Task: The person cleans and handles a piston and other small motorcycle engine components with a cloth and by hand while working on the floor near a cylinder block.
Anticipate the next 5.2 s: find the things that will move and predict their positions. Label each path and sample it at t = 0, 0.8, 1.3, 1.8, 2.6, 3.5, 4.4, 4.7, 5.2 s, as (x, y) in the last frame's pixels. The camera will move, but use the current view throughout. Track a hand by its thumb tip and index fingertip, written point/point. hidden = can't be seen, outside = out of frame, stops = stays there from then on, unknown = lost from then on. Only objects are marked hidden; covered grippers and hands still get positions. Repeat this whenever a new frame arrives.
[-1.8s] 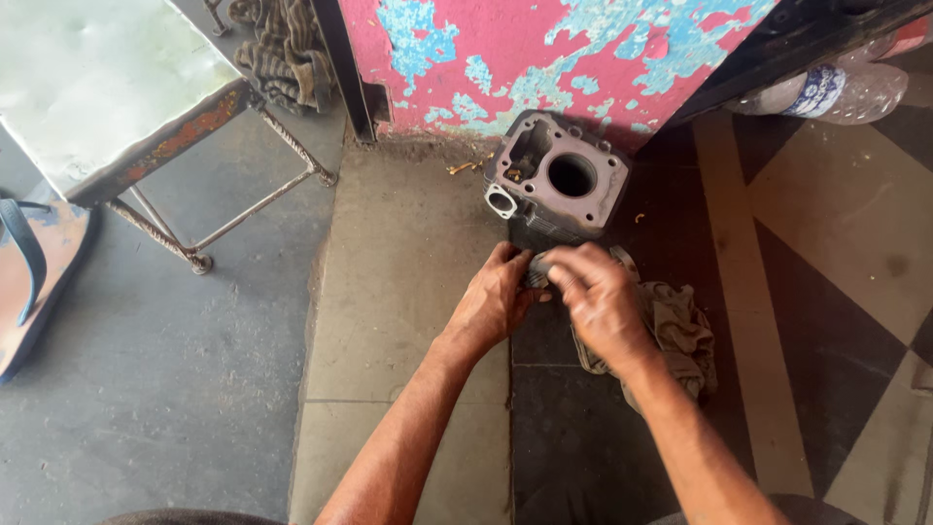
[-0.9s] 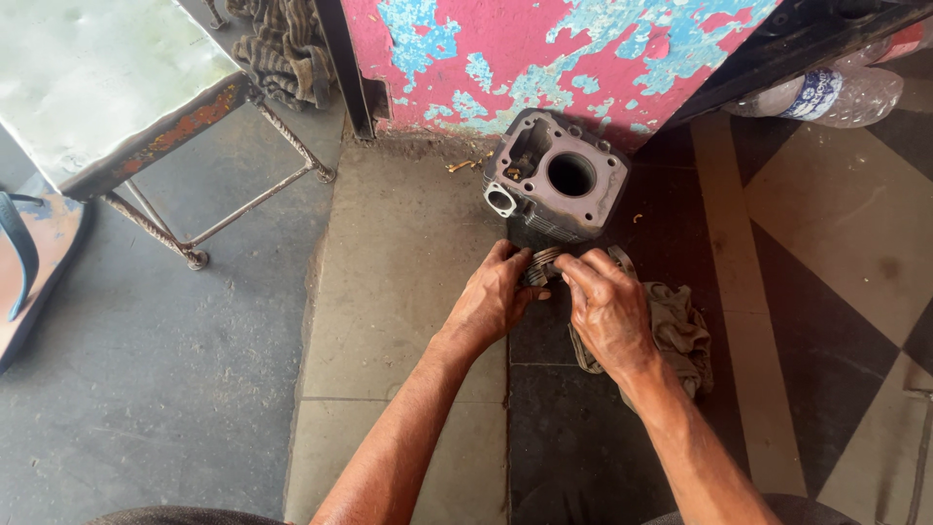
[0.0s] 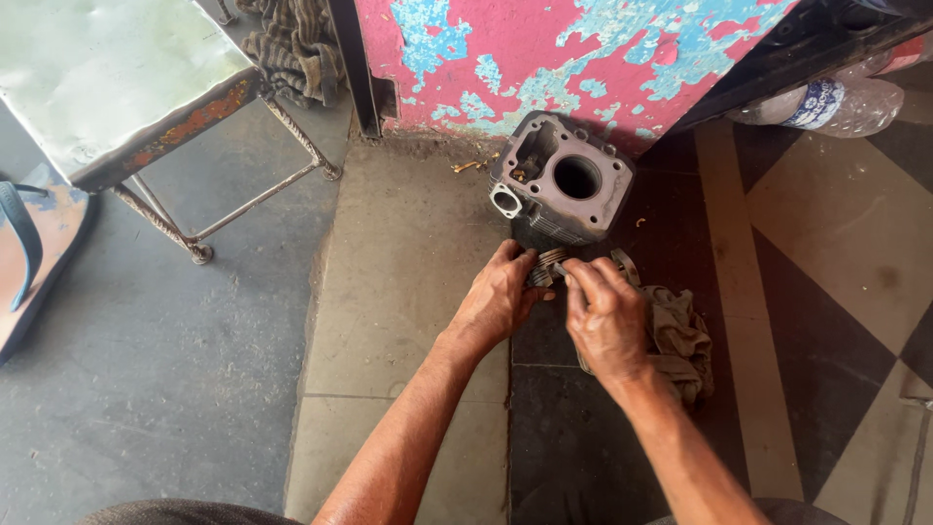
small metal piston: (545, 267) (545, 265) (545, 265) (546, 265) (549, 262) (495, 283) (519, 392) (523, 388) (571, 290)
flat metal scraper blade: (561, 270) (558, 271) (561, 272) (565, 278) (589, 267) hidden (557, 407) (543, 378) (602, 293)
left hand: (546, 295)/(538, 252) (545, 294)/(535, 252) (543, 293)/(533, 250) (545, 295)/(533, 252) (547, 294)/(532, 253) (489, 272)/(479, 272) (535, 424)/(504, 372) (524, 398)/(523, 368) (577, 285)/(561, 284)
right hand: (570, 275)/(566, 263) (562, 284)/(562, 275) (561, 281)/(563, 273) (564, 285)/(566, 277) (592, 273)/(590, 269) (658, 326)/(659, 320) (564, 407)/(558, 395) (548, 376)/(542, 362) (603, 297)/(598, 285)

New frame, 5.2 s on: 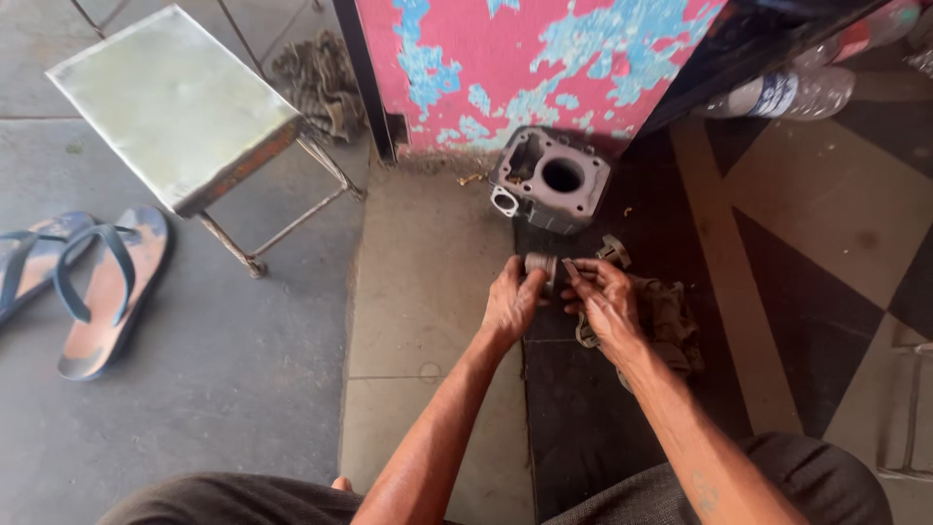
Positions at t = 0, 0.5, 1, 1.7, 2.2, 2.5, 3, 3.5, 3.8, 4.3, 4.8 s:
small metal piston: (541, 274) (514, 263) (517, 279) (517, 268) (524, 270) stops
flat metal scraper blade: (573, 273) (565, 257) (548, 263) (564, 261) (560, 260) (559, 264) (553, 258) (548, 252) (546, 250) (556, 256) (553, 262)
left hand: (543, 268)/(533, 270) (509, 246)/(513, 248) (507, 248)/(512, 258) (540, 297)/(501, 247) (543, 293)/(506, 248) (545, 295)/(509, 249) (546, 291)/(508, 249) (544, 291)/(508, 251) (545, 299)/(516, 255) stops
right hand: (574, 276)/(570, 267) (563, 264)/(562, 249) (548, 269)/(543, 256) (563, 268)/(559, 256) (560, 270)/(560, 255) (558, 271)/(559, 255) (551, 265)/(551, 253) (549, 259)/(546, 247) (546, 256)/(543, 243) (566, 252)/(558, 249) (559, 267)/(554, 259)

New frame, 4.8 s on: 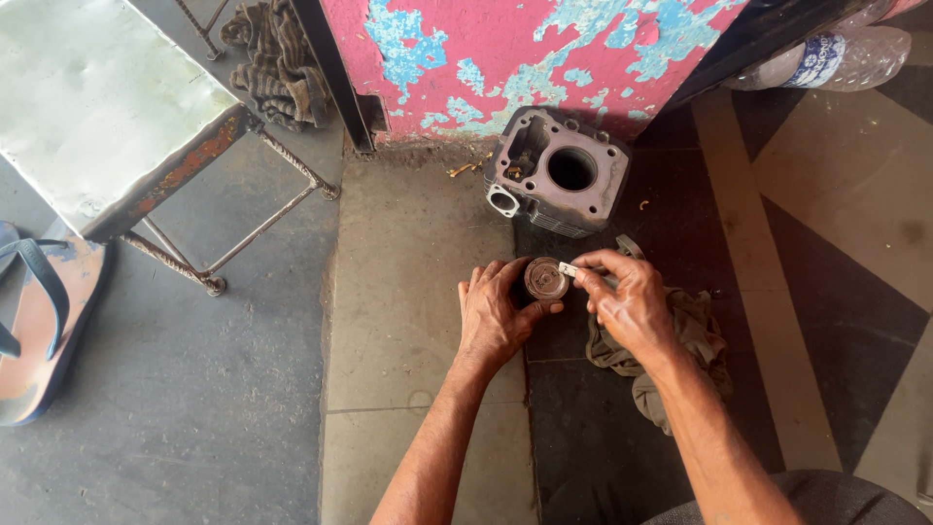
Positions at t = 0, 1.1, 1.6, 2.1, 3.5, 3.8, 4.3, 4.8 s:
flat metal scraper blade: (571, 271) (547, 261) (544, 258) (559, 255) (573, 270) (574, 286) (569, 274) (566, 275)
left hand: (563, 311)/(530, 262) (560, 306)/(529, 259) (562, 310)/(530, 262) (561, 309)/(530, 260) (563, 312)/(531, 264) (559, 311)/(529, 259) (550, 308)/(520, 256) (541, 314)/(521, 266)
right hand: (578, 277)/(572, 267) (548, 265)/(543, 252) (549, 261)/(542, 250) (563, 255)/(555, 247) (586, 278)/(580, 266) (578, 290)/(570, 281) (568, 284)/(569, 269) (568, 285)/(563, 279)

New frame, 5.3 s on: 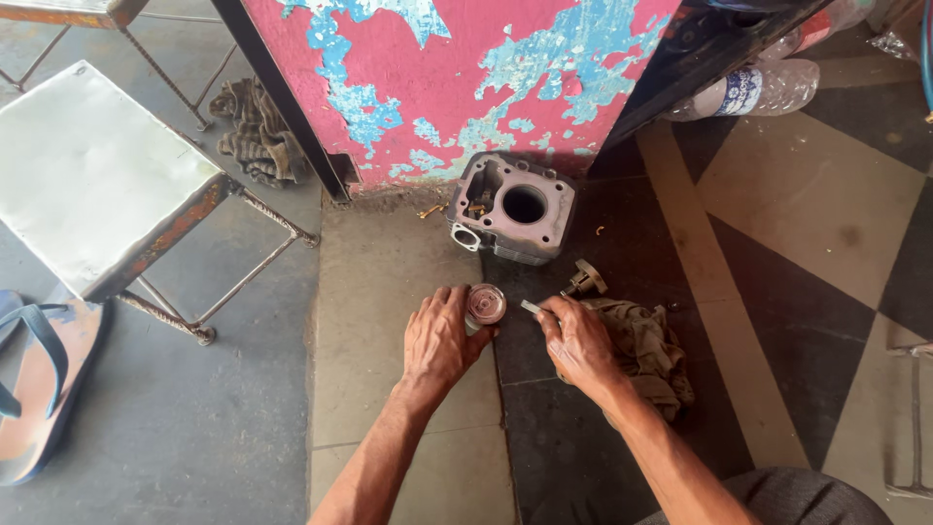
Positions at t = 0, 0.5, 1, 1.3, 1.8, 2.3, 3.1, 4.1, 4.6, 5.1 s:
small metal piston: (484, 306) (469, 298) (471, 286) stops
flat metal scraper blade: (534, 309) (537, 314) (541, 319) (556, 328) (525, 317) (517, 323) (511, 327) (507, 331) (529, 316) (523, 322)
flanged metal chain tensioner: (585, 279) (585, 279) (511, 338) (499, 344) (486, 331) stops
crumpled olive-brown rag: (634, 354) (645, 379) (651, 366) stops
left hand: (493, 335)/(469, 297) (470, 310)/(448, 264) (517, 376)/(488, 311) (508, 362)/(495, 319) (505, 345)/(480, 322) stops
right hand: (542, 315)/(543, 316) (606, 280)/(613, 269) (517, 352)/(529, 319) (552, 335)/(541, 308) (534, 324)/(521, 309) (523, 334)/(519, 326) (518, 340)/(512, 330) (516, 343)/(509, 337) (537, 323)/(529, 320) (537, 327)/(529, 316)

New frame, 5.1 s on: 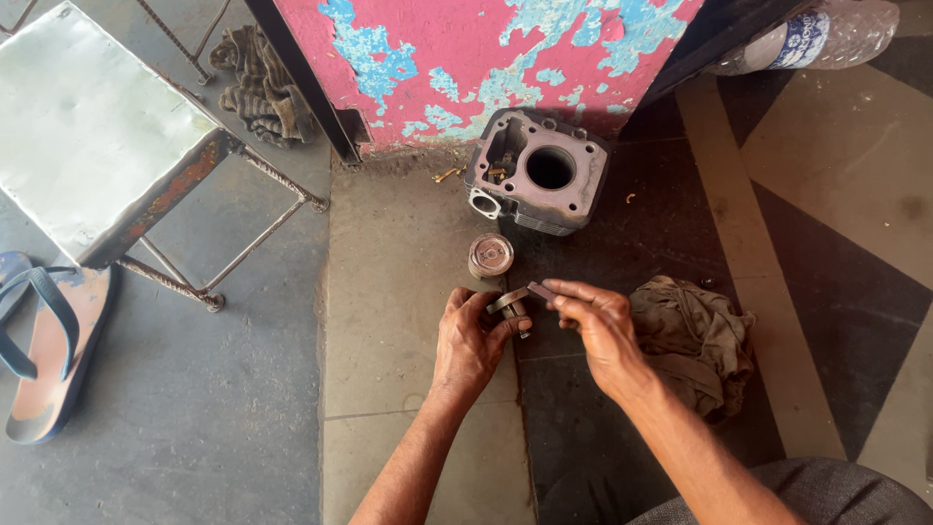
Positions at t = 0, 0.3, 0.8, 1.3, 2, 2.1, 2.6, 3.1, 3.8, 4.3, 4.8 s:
flat metal scraper blade: (544, 293) (533, 295) (534, 295) (525, 300) (521, 305) (529, 298) stops
right hand: (559, 299)/(550, 287) (539, 311)/(533, 297) (536, 309)/(527, 301) (534, 314)/(526, 309) (536, 310)/(530, 305) stops

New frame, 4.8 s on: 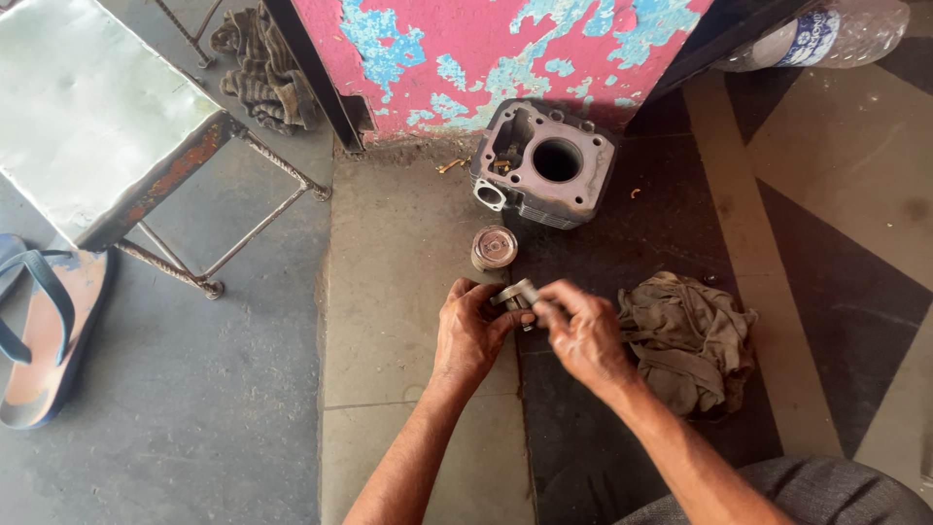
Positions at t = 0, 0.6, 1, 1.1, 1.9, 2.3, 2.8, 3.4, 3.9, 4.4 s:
flat metal scraper blade: (531, 293) (530, 295) (548, 293) (551, 294) (541, 277) (542, 281) (550, 302) (547, 295) (549, 278) (551, 266)
flanged metal chain tensioner: (513, 298) (514, 300) (520, 298) (523, 293) (529, 297) (531, 301) (531, 298) (532, 298) (528, 299) (516, 296)
left hand: (531, 317)/(504, 289) (533, 319)/(505, 289) (536, 316)/(510, 279) (537, 315)/(508, 279) (527, 317)/(521, 283) (527, 318)/(521, 282) (527, 314)/(521, 281) (527, 312)/(521, 282) (528, 321)/(511, 276) (503, 277)/(507, 312)
right hand: (541, 303)/(539, 299) (542, 304)/(537, 304) (544, 287)/(542, 290) (545, 287)/(542, 290) (555, 280)/(543, 270) (562, 282)/(550, 271) (572, 301)/(556, 291) (565, 292)/(550, 282) (565, 281)/(556, 271) (567, 271)/(556, 265)

